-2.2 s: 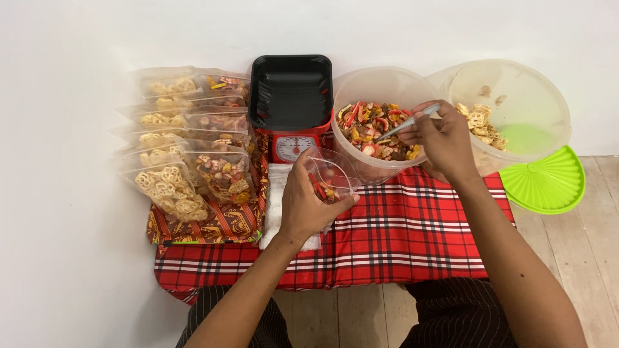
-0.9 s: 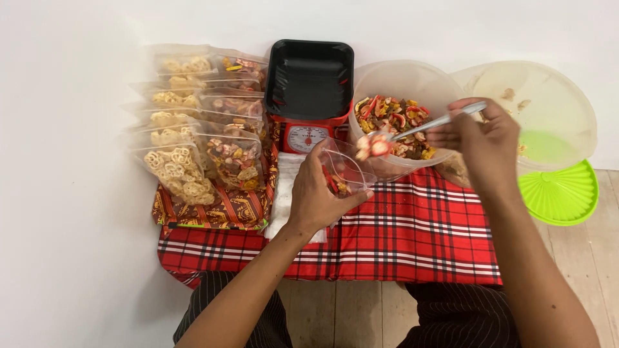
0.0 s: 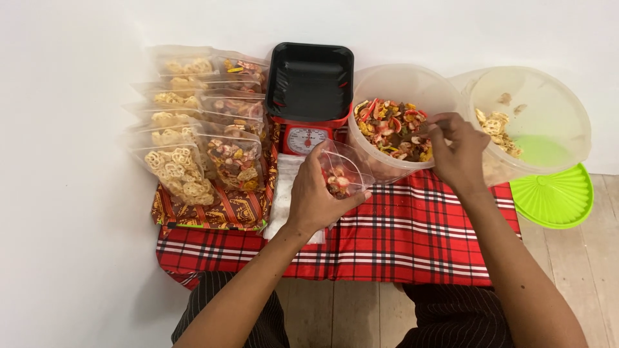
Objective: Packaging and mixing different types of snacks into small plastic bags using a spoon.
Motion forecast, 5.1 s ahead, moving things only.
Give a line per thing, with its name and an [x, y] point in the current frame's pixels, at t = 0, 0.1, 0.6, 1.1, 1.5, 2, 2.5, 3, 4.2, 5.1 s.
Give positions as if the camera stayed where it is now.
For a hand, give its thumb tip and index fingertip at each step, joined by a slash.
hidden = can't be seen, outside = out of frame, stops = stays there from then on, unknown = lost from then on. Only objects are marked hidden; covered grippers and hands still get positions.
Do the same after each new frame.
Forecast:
metal spoon: [427, 132] [421, 134] [440, 115] [423, 133] [425, 135] [436, 139] [425, 140] [435, 141] stops
right hand: [433, 126]/[426, 122] [429, 130]/[423, 125] [464, 110]/[459, 104] [438, 126]/[432, 123] [439, 129]/[431, 121] [456, 128]/[447, 130] [442, 134]/[435, 124] [446, 129]/[439, 130] [445, 134]/[436, 129] [450, 127]/[445, 126]

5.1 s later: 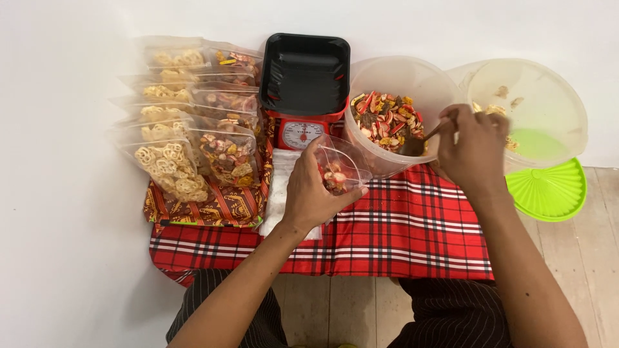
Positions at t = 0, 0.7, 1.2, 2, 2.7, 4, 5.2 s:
metal spoon: [432, 132] [421, 132] [446, 118] [424, 129] [434, 121] [408, 116] [422, 132]
right hand: [448, 121]/[443, 120] [440, 124]/[432, 115] [472, 111]/[467, 105] [438, 123]/[430, 113] [459, 111]/[454, 106] [441, 121]/[434, 115] [438, 120]/[433, 117]

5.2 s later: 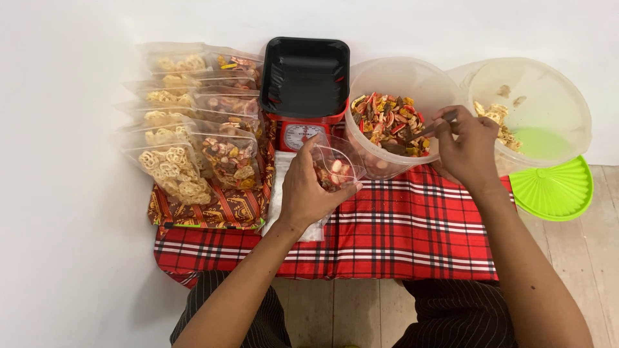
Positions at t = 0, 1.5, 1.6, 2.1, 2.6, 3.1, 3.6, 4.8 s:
metal spoon: [423, 132] [429, 133] [430, 134] [425, 131] [426, 126] [414, 125] [418, 125] [373, 148]
right hand: [438, 121]/[433, 118] [445, 124]/[439, 125] [444, 122]/[438, 126] [443, 119]/[440, 117] [449, 118]/[443, 112] [435, 117]/[427, 109] [443, 116]/[441, 107] [400, 140]/[393, 130]

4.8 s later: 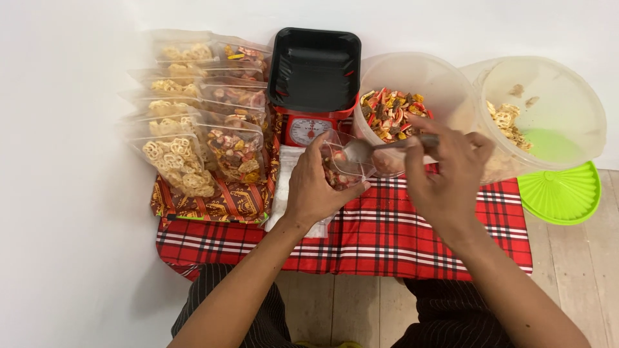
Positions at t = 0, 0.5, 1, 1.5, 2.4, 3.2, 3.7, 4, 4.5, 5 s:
metal spoon: [391, 146] [397, 139] [399, 154] [418, 123] [443, 120] stops
clear zip bag of colorful mixed snacks: [343, 167] [343, 169] [348, 171] [348, 172] [361, 191] [370, 208] [362, 211] stops
left hand: [367, 189]/[330, 132] [366, 189]/[331, 132] [369, 192]/[336, 137] [370, 192]/[338, 137] [384, 200]/[346, 152] [336, 174]/[358, 165] [369, 221]/[360, 184] [366, 197]/[358, 186] [359, 182]/[357, 167] [356, 180]/[358, 173]
right hand: [413, 138]/[407, 127] [421, 136]/[418, 129] [424, 149]/[417, 148] [457, 125]/[457, 123] [360, 191]/[359, 150] [379, 199]/[364, 159] [420, 201]/[369, 174] [388, 187]/[364, 170] [373, 179]/[364, 176] [367, 187]/[363, 178]

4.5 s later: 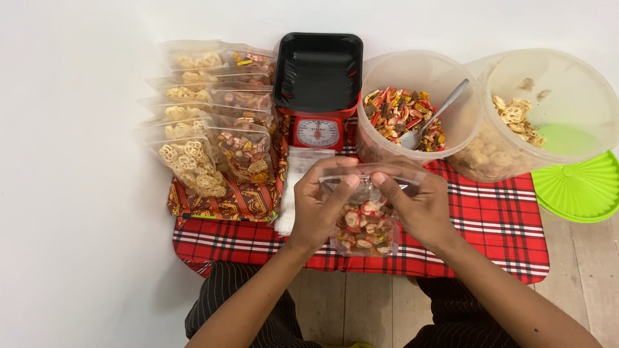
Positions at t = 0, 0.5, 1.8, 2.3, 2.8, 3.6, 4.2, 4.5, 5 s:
clear zip bag of colorful mixed snacks: [367, 210] [367, 208] [379, 193] [385, 184] [380, 181] [384, 184] [386, 199] [388, 202] [381, 191]
left hand: [358, 178]/[357, 163] [357, 176]/[360, 170] [382, 216]/[382, 185] [386, 236]/[390, 196] [393, 254]/[397, 209] [397, 248]/[399, 209] [396, 249]/[397, 216] [406, 245]/[407, 226] [392, 229]/[394, 213]
right hand: [373, 175]/[364, 172] [368, 183]/[364, 175] [385, 191]/[384, 167] [385, 194]/[383, 166] [376, 203]/[374, 163] [383, 197]/[379, 166] [386, 174]/[383, 164] [389, 171]/[386, 165] [382, 209]/[377, 183]

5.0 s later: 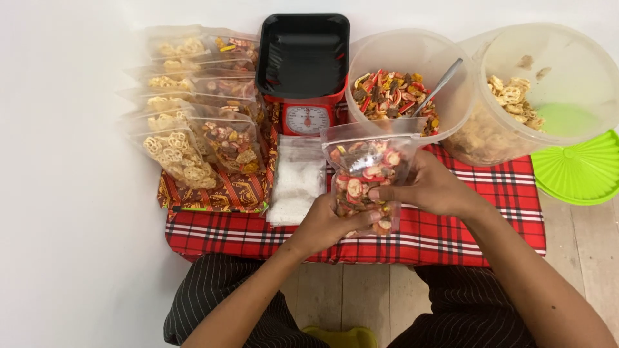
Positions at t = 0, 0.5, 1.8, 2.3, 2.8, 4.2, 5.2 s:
clear zip bag of colorful mixed snacks: [368, 179] [370, 178] [323, 147] [308, 124] outside [302, 10] [232, 45]
left hand: [380, 218]/[383, 200] [379, 225]/[382, 201] [329, 191]/[335, 175] [301, 177]/[292, 133] [303, 36]/outside [289, 13]/outside [220, 82]/[154, 31]
right hand: [370, 197]/[364, 170] [383, 185]/[370, 161] [342, 218]/[331, 158] [303, 199]/[304, 143] [307, 58]/[320, 24] [326, 30]/[336, 11] [246, 88]/[253, 39]

